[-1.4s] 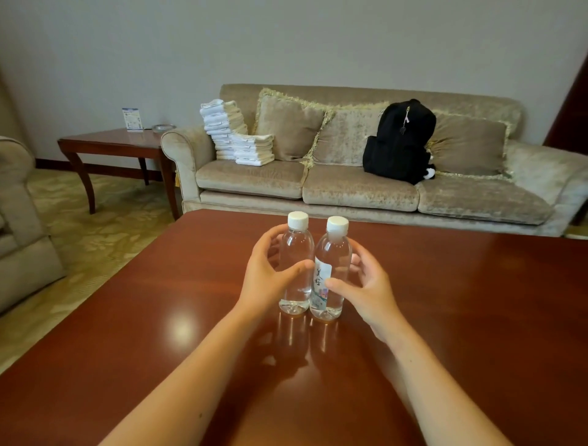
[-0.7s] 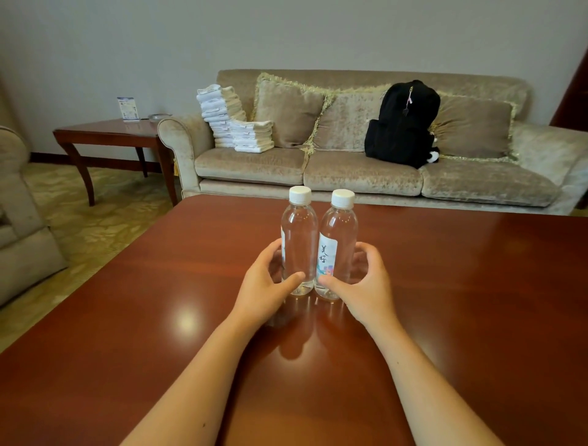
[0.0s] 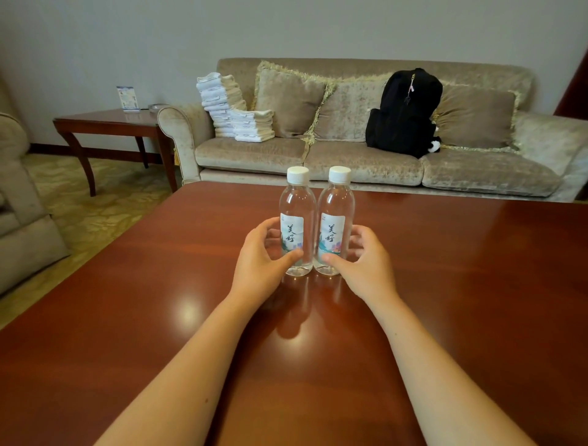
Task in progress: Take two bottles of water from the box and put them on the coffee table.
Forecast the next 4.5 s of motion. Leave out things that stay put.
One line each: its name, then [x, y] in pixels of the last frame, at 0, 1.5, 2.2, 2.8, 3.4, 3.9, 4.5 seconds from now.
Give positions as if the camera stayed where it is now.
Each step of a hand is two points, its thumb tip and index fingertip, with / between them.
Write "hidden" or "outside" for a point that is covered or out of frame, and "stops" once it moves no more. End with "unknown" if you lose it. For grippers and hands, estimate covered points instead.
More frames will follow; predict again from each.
left hand: [302, 252]/[283, 219] [302, 256]/[281, 226] [300, 291]/[274, 266] [351, 216]/[309, 185] unknown
right hand: [321, 256]/[344, 229] [324, 259]/[337, 227] [331, 299]/[355, 264] [408, 239]/[405, 194] unknown

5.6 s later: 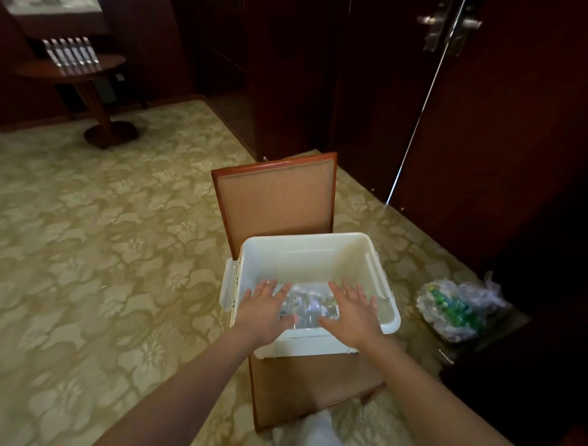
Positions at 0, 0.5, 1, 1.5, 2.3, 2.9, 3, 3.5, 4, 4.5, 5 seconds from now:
clear water bottle with white cap: hidden [297, 312] [297, 312] [297, 312] [286, 274] [175, 307] [135, 337] outside hidden hidden hidden
clear water bottle with white cap: hidden [314, 314] [314, 314] [314, 315] [305, 271] [200, 284] [165, 307] outside hidden hidden hidden
left hand: [297, 312]/[288, 278] [301, 285]/[294, 268] [302, 297]/[291, 281] [303, 301]/[292, 284] [295, 263]/[281, 258] [174, 282]/[153, 281] [131, 311]/[106, 311] outside unknown
right hand: [320, 313]/[331, 278] [318, 291]/[322, 273] [309, 305]/[316, 301] [305, 311]/[317, 303] [302, 269]/[304, 257] [195, 280]/[192, 268] [156, 306]/[153, 292] outside unknown

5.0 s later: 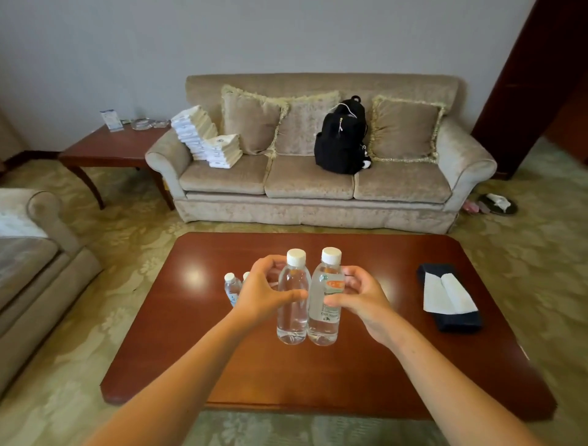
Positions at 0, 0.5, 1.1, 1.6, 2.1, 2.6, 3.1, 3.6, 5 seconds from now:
clear water bottle with white cap: [293, 297] [296, 297] [288, 292] [286, 293] [287, 292] [282, 295] [269, 290] [270, 287] [268, 284]
clear water bottle with white cap: [326, 297] [315, 298] [306, 293] [303, 297] stops
left hand: [307, 295]/[291, 263] [303, 303]/[294, 285] [295, 296]/[287, 282] [293, 300]/[285, 280] [281, 303]/[279, 285] [273, 307]/[270, 287] [259, 312]/[261, 295] [262, 312]/[262, 294] [292, 316]/[294, 297]
right hand: [324, 303]/[333, 277] [313, 307]/[319, 289] [302, 301]/[311, 286] [296, 307]/[306, 288] [286, 283]/[276, 274] [274, 282]/[286, 287] [260, 276]/[272, 282] [260, 273]/[272, 279] [295, 291]/[309, 289]

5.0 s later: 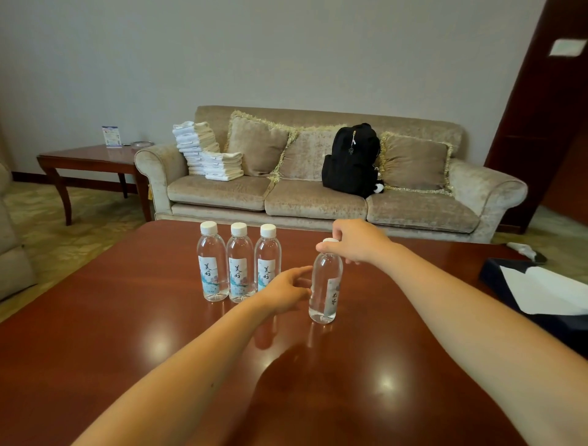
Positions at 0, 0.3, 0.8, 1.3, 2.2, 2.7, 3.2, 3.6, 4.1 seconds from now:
clear water bottle with white cap: [326, 282] [329, 284] [318, 278] [297, 268] stops
left hand: [308, 294]/[312, 267] [315, 300]/[317, 268] [302, 301]/[303, 273] [289, 297]/[287, 273] [288, 303]/[283, 280] [297, 344]/[294, 323] [295, 346]/[293, 326] [296, 339]/[292, 321] [331, 310]/[318, 287]
right hand: [317, 244]/[339, 245] [317, 239]/[344, 252] [313, 254]/[319, 251] [290, 244]/[298, 241] [303, 287]/[314, 259] [311, 339]/[317, 312] [311, 342]/[315, 316] [319, 339]/[319, 324] [383, 308]/[382, 278]

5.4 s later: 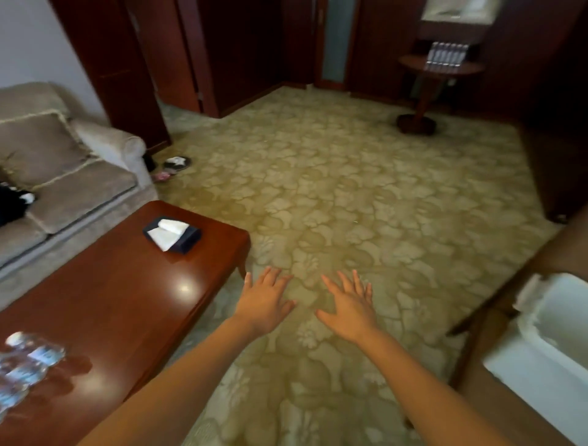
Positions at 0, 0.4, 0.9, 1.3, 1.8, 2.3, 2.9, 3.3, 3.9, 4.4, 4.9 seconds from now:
clear water bottle with white cap: hidden hidden hidden hidden [586, 323] hidden hidden hidden hidden hidden [547, 356]
clear water bottle with white cap: hidden hidden hidden [545, 360] [545, 360] [545, 360] [542, 360] [544, 361] [570, 378] [574, 388] [571, 387]
left hand: [297, 298]/[291, 270] [456, 352]/[447, 313] outside outside outside [558, 342]/[551, 329] [537, 343]/[546, 329] [556, 347]/[548, 330] [543, 336]/[545, 321] [547, 340]/[540, 319] [552, 354]/[552, 337]
right hand: [314, 307]/[323, 269] [479, 370]/[492, 326] outside outside outside [572, 354]/[568, 342] [549, 339]/[549, 342] [553, 343]/[554, 345] [579, 353]/[569, 351] [583, 360]/[572, 361] [579, 364]/[583, 370]

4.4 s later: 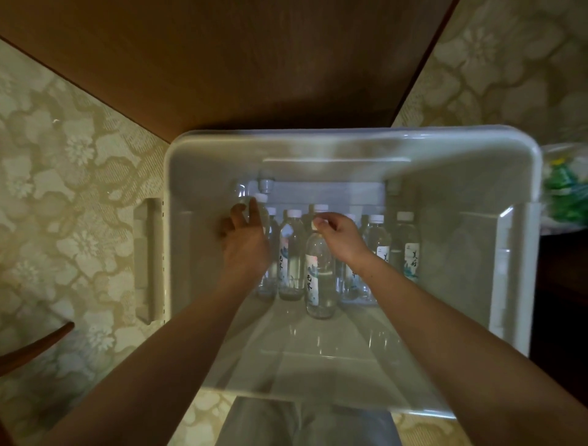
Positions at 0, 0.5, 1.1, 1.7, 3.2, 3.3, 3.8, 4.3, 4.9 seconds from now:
clear water bottle with white cap: hidden [283, 247] [282, 263] [274, 278] outside outside outside outside outside
clear water bottle with white cap: [321, 270] [320, 268] [325, 270] [312, 278] outside outside outside outside outside
left hand: [268, 234]/[250, 198] [286, 239]/[280, 202] [292, 262]/[279, 226] [277, 280]/[260, 239] outside outside outside outside outside
right hand: [316, 218]/[312, 217] [314, 232]/[329, 214] [316, 260]/[335, 230] [295, 279]/[316, 232] outside outside outside outside outside

